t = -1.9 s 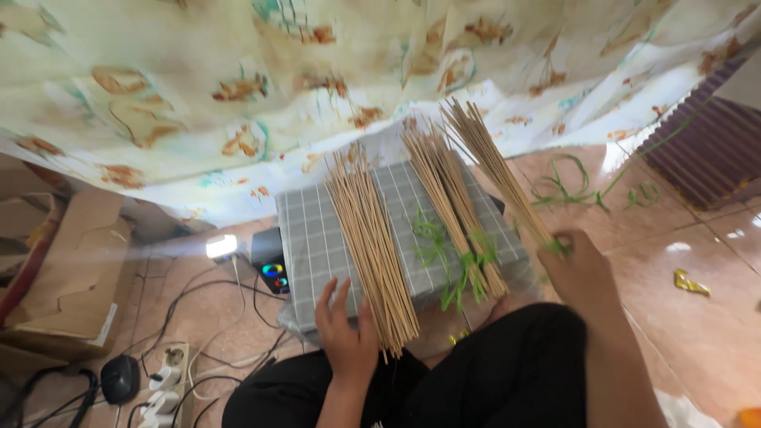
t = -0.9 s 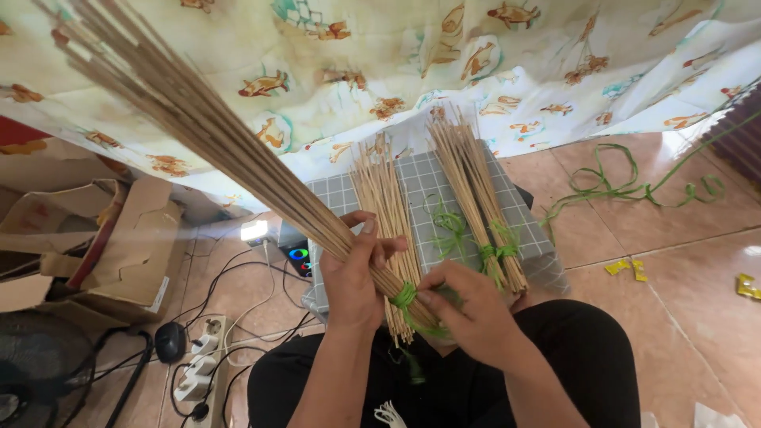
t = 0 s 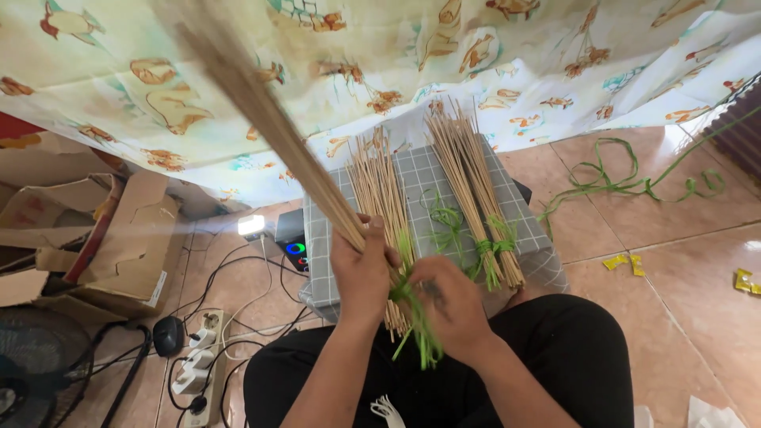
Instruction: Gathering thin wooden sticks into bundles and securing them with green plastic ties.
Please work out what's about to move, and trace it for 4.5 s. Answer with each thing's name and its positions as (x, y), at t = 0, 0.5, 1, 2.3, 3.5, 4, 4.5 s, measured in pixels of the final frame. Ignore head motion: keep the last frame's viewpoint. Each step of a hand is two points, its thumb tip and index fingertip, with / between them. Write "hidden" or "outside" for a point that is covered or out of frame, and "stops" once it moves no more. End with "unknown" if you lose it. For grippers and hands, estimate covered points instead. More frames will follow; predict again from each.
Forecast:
bundle of thin wooden sticks: (307, 172) (259, 215) (226, 194) (271, 217) (370, 209) (347, 189) (347, 189)
green plastic tie: (407, 297) (387, 286) (408, 294) (443, 234) stops
left hand: (376, 221)/(370, 220) (337, 231)/(337, 218) (369, 237)/(376, 246) (368, 271)/(374, 285) (365, 238)/(338, 225) (350, 248)/(337, 237) (347, 257)/(341, 250)
right hand: (417, 293)/(414, 280) (489, 267)/(491, 271) (396, 301)/(400, 268) (384, 338)/(392, 301) (427, 307)/(429, 270) (539, 238)/(539, 219) (510, 256)/(527, 215)

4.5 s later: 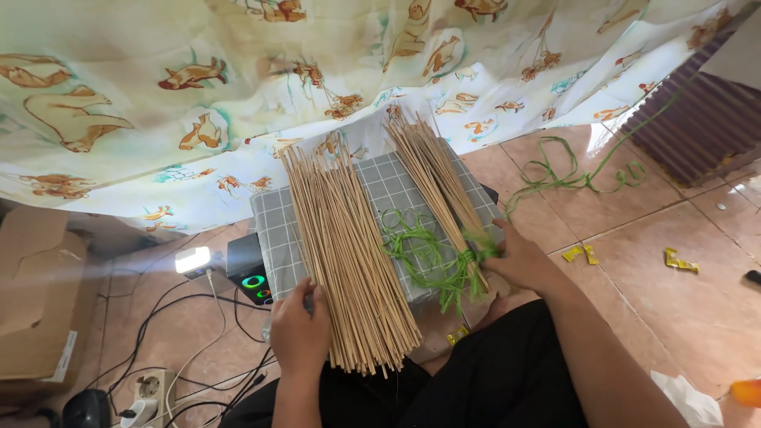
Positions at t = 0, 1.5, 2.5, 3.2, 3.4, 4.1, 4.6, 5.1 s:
bundle of thin wooden sticks: (458, 202) (212, 235) (260, 218) (244, 262) (240, 243) (225, 253) (255, 242) (146, 345)
green plastic tie: (485, 246) (396, 341) (396, 321) (401, 311) (397, 332) (394, 321) (404, 333) (435, 240)
left hand: (318, 290)/(309, 281) (359, 271)/(352, 252) (350, 242)/(350, 244) (340, 260)/(347, 251) (360, 273)/(367, 254) (349, 275)/(352, 251) (365, 277)/(363, 268) (242, 302)/(245, 309)
right hand: (489, 264)/(498, 219) (423, 334)/(421, 329) (429, 323)/(410, 297) (467, 264)/(438, 252) (453, 270)/(423, 256) (389, 343)/(381, 313) (386, 352)/(381, 326) (419, 253)/(430, 238)

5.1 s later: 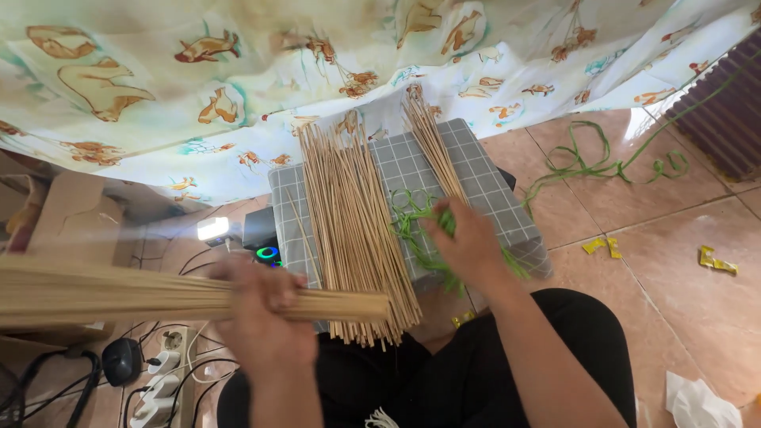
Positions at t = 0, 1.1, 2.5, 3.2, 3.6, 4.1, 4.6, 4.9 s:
bundle of thin wooden sticks: (155, 295) (359, 223) (362, 215) hidden hidden hidden hidden hidden
bundle of thin wooden sticks: (447, 181) (447, 181) (447, 181) (447, 181) (447, 181) (468, 174) (474, 203) (408, 194)
green plastic tie: (481, 244) (481, 244) (481, 244) (481, 244) (481, 244) (512, 222) (537, 261) (495, 269)
left hand: (242, 263)/(246, 270) (360, 242)/(347, 241) (342, 241)/(336, 234) (350, 236)/(324, 221) (334, 240)/(321, 231) (325, 253)/(320, 244) (323, 256)/(314, 245) (269, 257)/(274, 263)
right hand: (424, 232)/(436, 218) (375, 264)/(373, 272) (379, 263)/(382, 244) (427, 255)/(424, 234) (488, 250)/(494, 212) (504, 235)/(519, 215) (537, 280)/(535, 248) (494, 287)/(490, 256)

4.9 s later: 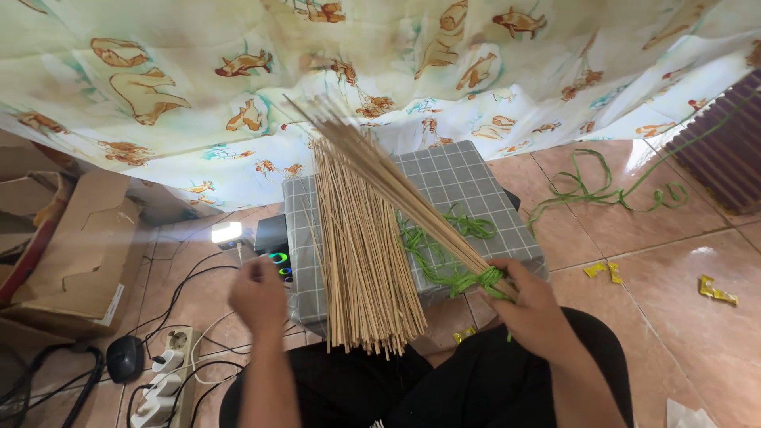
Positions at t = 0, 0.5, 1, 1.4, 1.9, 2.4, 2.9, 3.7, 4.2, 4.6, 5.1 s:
bundle of thin wooden sticks: (410, 204) (399, 209) (389, 216) (390, 218) (390, 220) (392, 217) (393, 214) (395, 215) (399, 217) (397, 212) (317, 192)
green plastic tie: (490, 279) (484, 279) (478, 279) (478, 281) (477, 282) (477, 280) (478, 279) (479, 280) (480, 279) (481, 279) (443, 292)
left hand: (271, 261)/(274, 268) (287, 289)/(278, 301) (288, 285)/(280, 294) (288, 283)/(279, 292) (287, 284)/(279, 292) (288, 284)/(280, 292) (288, 285)/(280, 294) (290, 284)/(282, 297) (289, 284)/(280, 297) (281, 282)/(271, 292) (386, 269)/(379, 230)
right hand: (488, 297)/(485, 267) (486, 302)/(478, 272) (480, 305)/(474, 273) (480, 307)/(472, 277) (480, 304)/(474, 277) (479, 304)/(475, 275) (481, 303)/(476, 274) (483, 303)/(477, 273) (484, 301)/(478, 271) (486, 302)/(479, 271) (446, 307)/(427, 299)

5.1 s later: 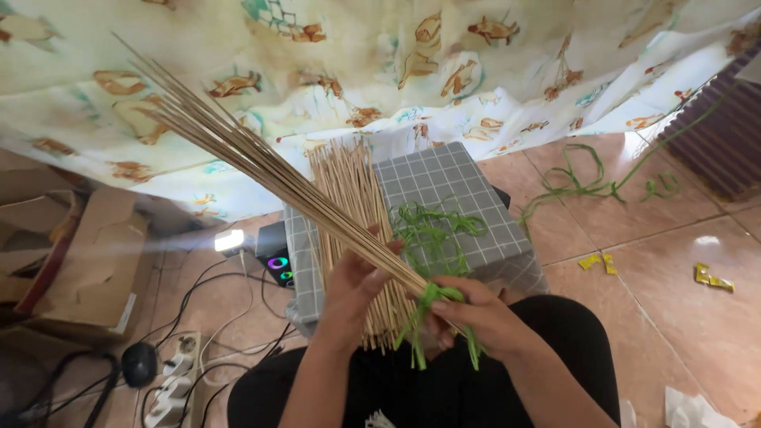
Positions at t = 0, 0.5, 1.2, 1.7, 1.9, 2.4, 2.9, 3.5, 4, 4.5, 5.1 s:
bundle of thin wooden sticks: (312, 204) (272, 188) (303, 194) (284, 184) (311, 198) (323, 233) (269, 207) (321, 197) (271, 220) (260, 220) (274, 264)
green plastic tie: (433, 296) (397, 299) (402, 317) (401, 303) (409, 311) (403, 318) (402, 311) (396, 315) (407, 307) (412, 301) (421, 228)
left hand: (378, 276)/(373, 238) (373, 240)/(362, 218) (372, 229)/(383, 227) (362, 221)/(369, 229) (380, 234)/(382, 238) (370, 241)/(379, 244) (354, 233)/(358, 231) (378, 233)/(381, 224) (348, 237)/(378, 240) (334, 238)/(364, 248) (339, 272)/(359, 283)
right hand: (437, 310)/(420, 303) (418, 306)/(412, 293) (422, 324)/(417, 318) (420, 318)/(407, 307) (426, 302)/(420, 291) (433, 294)/(428, 282) (428, 351)/(419, 326) (458, 362)/(432, 310) (431, 299)/(411, 267) (394, 313)/(387, 293) (413, 238)/(432, 209)

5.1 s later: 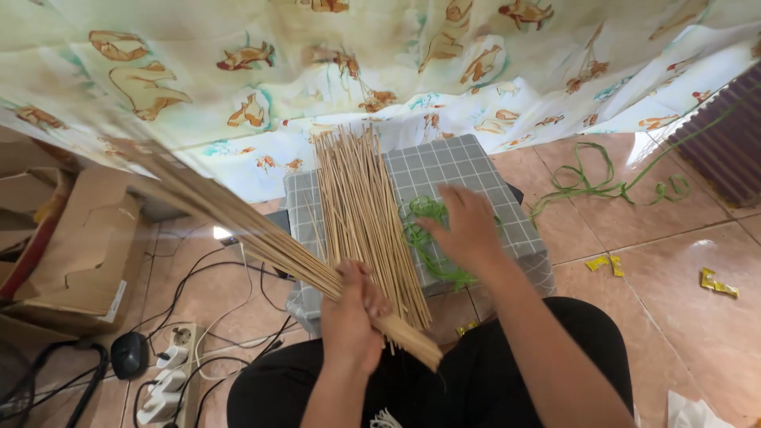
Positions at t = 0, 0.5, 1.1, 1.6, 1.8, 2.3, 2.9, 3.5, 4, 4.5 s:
bundle of thin wooden sticks: (274, 247) (357, 215) (370, 214) (368, 220) hidden hidden hidden hidden hidden hidden
green plastic tie: (428, 214) (438, 228) hidden hidden hidden hidden hidden hidden hidden hidden
left hand: (343, 258)/(364, 270) (394, 261)/(395, 255) (379, 228)/(354, 209) (368, 239)/(351, 224) (365, 243)/(353, 230) (360, 237)/(351, 229) (313, 280)/(311, 272) (300, 280)/(300, 271) (281, 277)/(280, 274) (310, 280)/(308, 277)
right hand: (419, 224)/(439, 195) (400, 320)/(386, 315) (392, 264)/(392, 242) (387, 285)/(396, 250) (389, 283)/(394, 255) (387, 270)/(394, 254) (398, 277)/(404, 251) (418, 275)/(424, 252) (472, 287)/(470, 271) (422, 302)/(421, 276)

